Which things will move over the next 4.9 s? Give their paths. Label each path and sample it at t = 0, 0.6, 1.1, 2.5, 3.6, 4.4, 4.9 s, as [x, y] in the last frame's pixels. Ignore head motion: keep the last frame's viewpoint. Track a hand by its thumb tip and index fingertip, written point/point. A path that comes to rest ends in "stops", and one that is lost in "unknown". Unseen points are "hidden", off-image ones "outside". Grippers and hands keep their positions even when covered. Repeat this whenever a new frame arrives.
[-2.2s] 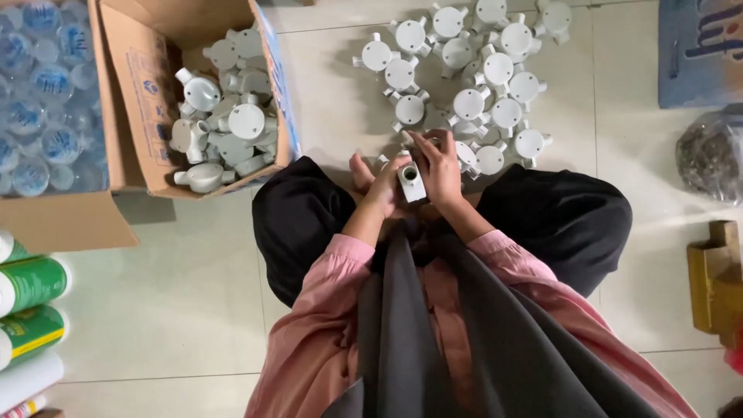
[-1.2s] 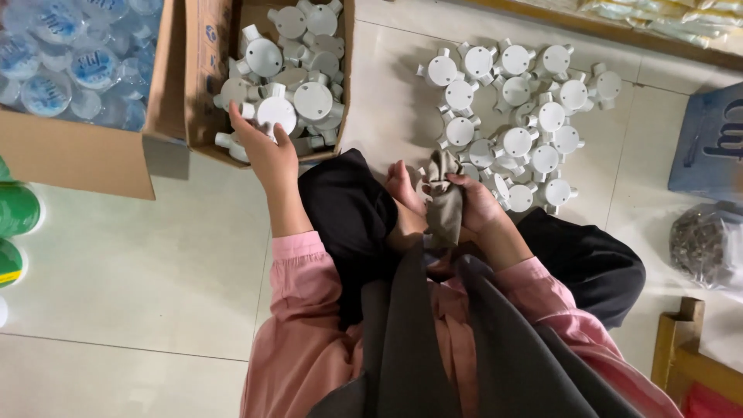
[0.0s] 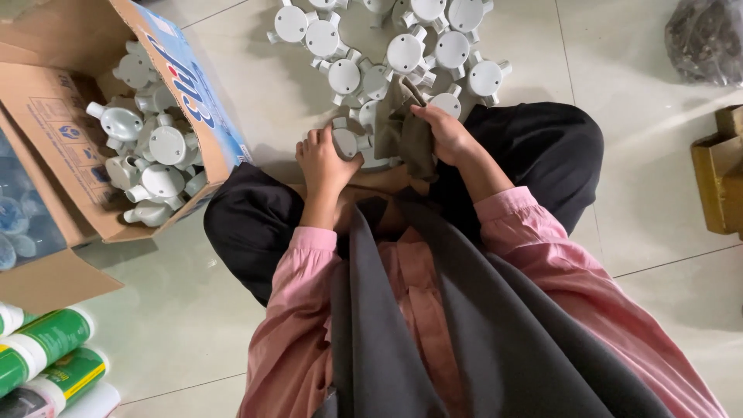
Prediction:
gray-brown cleaning cloth: [411, 134] [385, 124] [391, 120] [409, 128] [383, 136] [412, 125] [363, 147]
white round conduit junction box: [346, 142] [371, 145] [368, 146] [378, 158] [376, 157] [360, 148] [362, 157]
left hand: [358, 158]/[329, 125] [389, 146]/[375, 133] [379, 147]/[368, 130] [380, 154]/[371, 138] [396, 162]/[373, 142] [359, 137]/[354, 126] [362, 142]/[355, 120]
right hand: [413, 103]/[409, 99] [385, 124]/[375, 113] [386, 128]/[393, 128] [408, 108]/[405, 98] [381, 128]/[386, 137] [417, 101]/[408, 104] [367, 155]/[351, 125]

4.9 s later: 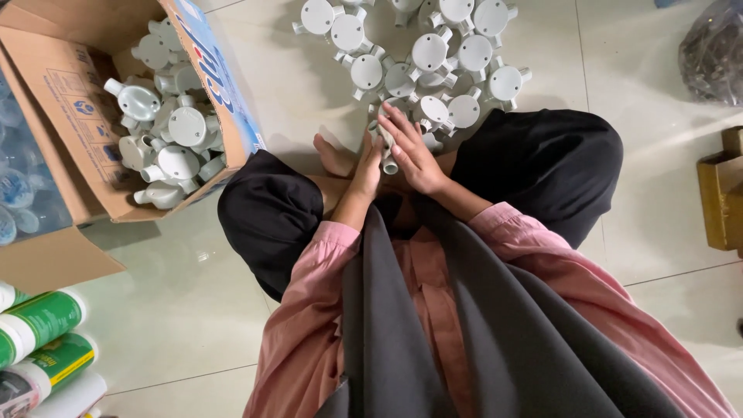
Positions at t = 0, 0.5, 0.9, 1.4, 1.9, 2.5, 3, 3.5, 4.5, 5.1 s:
gray-brown cleaning cloth: [389, 137] [385, 137] [423, 113] [395, 135] [391, 123] [413, 135] [420, 132] [437, 103] [428, 144] [328, 181]
white round conduit junction box: [385, 149] [374, 135] [402, 141] [388, 131] [385, 133] [395, 140] [378, 123] [420, 134] [325, 123] [119, 149]
left hand: [387, 133]/[379, 112] [372, 127]/[368, 108] [403, 151]/[399, 128] [386, 135]/[385, 106] [392, 144]/[378, 112] [385, 157]/[393, 134] [368, 139]/[364, 104] [433, 177]/[416, 123] [332, 135]/[309, 129] [154, 159]/[152, 168]
right hand: [393, 146]/[379, 115] [388, 148]/[372, 123] [421, 104]/[413, 96] [403, 137]/[386, 113] [399, 128]/[389, 104] [426, 119]/[419, 108] [418, 103]/[428, 97] [432, 100]/[431, 106] [439, 103]/[438, 116] [303, 170]/[312, 133]

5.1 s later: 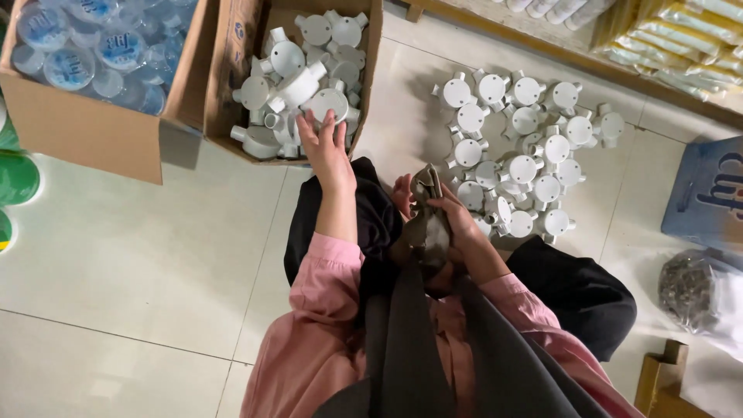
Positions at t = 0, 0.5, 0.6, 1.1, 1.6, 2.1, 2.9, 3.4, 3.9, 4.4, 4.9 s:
gray-brown cleaning cloth: [428, 217] [399, 181] [392, 181] [409, 194] [412, 200] [474, 221] [534, 221] [528, 222] [618, 265] [690, 325] [714, 365]
white round conduit junction box: [479, 228] [479, 228] [479, 228] [479, 228] [479, 228] [479, 228] [479, 228] [486, 214] [559, 239] [617, 313] [617, 336]
left hand: [331, 116]/[298, 118] [341, 139]/[313, 98] [347, 128]/[314, 76] [322, 47]/[285, 6] [369, 87]/[347, 39] [372, 105]/[359, 65] [502, 237]/[508, 203] [508, 219]/[509, 203] [601, 240]/[611, 229] [695, 298]/[706, 292] [687, 370]/[695, 327]
right hand: [422, 197]/[433, 172] [411, 161]/[397, 168] [404, 158]/[392, 170] [424, 178]/[405, 182] [421, 190]/[424, 165] [483, 223]/[478, 186] [531, 209]/[548, 192] [535, 220]/[540, 194] [629, 274]/[634, 247] [704, 348]/[694, 321] [724, 391]/[696, 360]

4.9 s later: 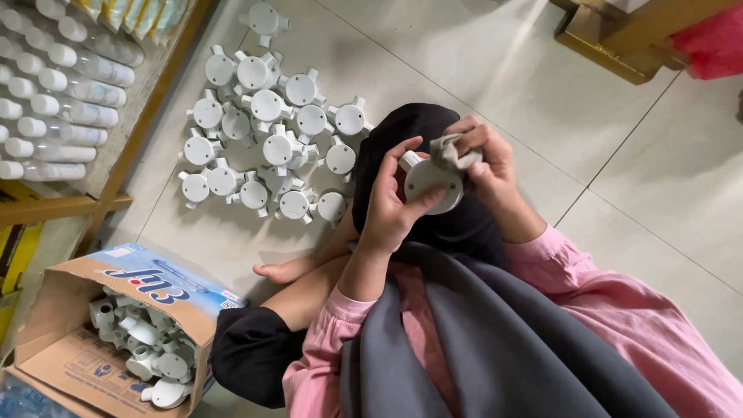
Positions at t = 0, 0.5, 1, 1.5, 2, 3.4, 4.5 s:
gray-brown cleaning cloth: [455, 153] [503, 128] [511, 121] [515, 105] [528, 115] [503, 122] [278, 237]
white round conduit junction box: [433, 186] [441, 182] [462, 176] [487, 155] [496, 150] [461, 132] [323, 228]
left hand: [444, 191]/[417, 141] [455, 183]/[436, 142] [485, 179]/[453, 133] [514, 157]/[482, 113] [530, 147]/[508, 102] [495, 125]/[455, 127] [261, 263]/[271, 229]
right hand: [473, 173]/[454, 156] [534, 130]/[517, 122] [535, 113]/[530, 91] [529, 93]/[517, 94] [540, 105]/[521, 88] [509, 140]/[515, 101] [289, 241]/[276, 231]

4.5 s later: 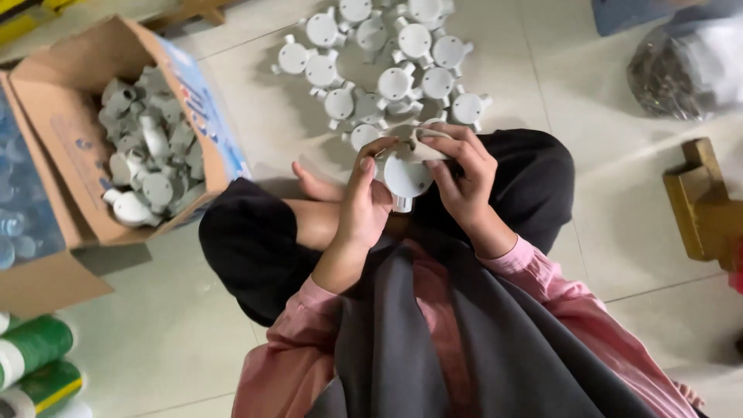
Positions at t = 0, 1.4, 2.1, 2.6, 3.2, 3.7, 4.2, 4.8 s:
gray-brown cleaning cloth: [423, 145] [388, 139] [384, 158] [349, 172] [340, 182] [355, 168] [327, 222] [266, 218]
white round conduit junction box: [407, 173] [371, 181] [350, 166] [344, 166] [339, 177] [342, 177] [245, 190] [161, 208]
left hand: [365, 157]/[388, 138] [354, 181]/[347, 146] [339, 176]/[307, 151] [323, 168]/[313, 136] [310, 180]/[299, 150] [313, 178]/[285, 159] [220, 228]/[210, 186] [131, 213]/[125, 207]
right hand: [430, 155]/[424, 139] [404, 129]/[389, 140] [388, 152]/[383, 127] [350, 185]/[346, 145] [349, 192]/[331, 159] [362, 177]/[353, 152] [329, 200]/[325, 201] [251, 204]/[252, 194]

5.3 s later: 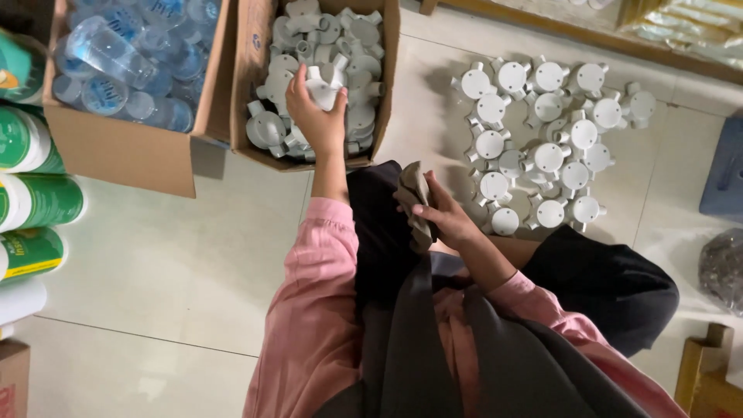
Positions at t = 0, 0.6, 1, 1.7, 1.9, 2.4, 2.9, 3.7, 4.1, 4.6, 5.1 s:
gray-brown cleaning cloth: [414, 204] [545, 220] [547, 205] [516, 206] [521, 206] [524, 210] [529, 218] [536, 211] [525, 218] [538, 224] [533, 204]
white round conduit junction box: [493, 186] [493, 186] [494, 185] [485, 212] [492, 198] [486, 202] [495, 211] [490, 201] [493, 206] [492, 193] [497, 195]
left hand: [342, 88]/[304, 66] [469, 173]/[479, 154] [494, 210]/[506, 175] [506, 233]/[497, 200] [518, 207]/[503, 182] [503, 182]/[511, 178] [521, 186]/[527, 190] [510, 185]/[513, 167] [515, 195]/[522, 183] [507, 175]/[504, 175] [510, 189]/[511, 186]
right hand: [413, 208]/[409, 177] [546, 201]/[546, 186] [545, 201]/[557, 178] [516, 222]/[518, 194] [520, 214]/[526, 189] [522, 219]/[522, 199] [534, 220]/[526, 202] [554, 205]/[549, 193] [527, 218]/[528, 205] [548, 227]/[540, 219] [525, 215]/[536, 189]

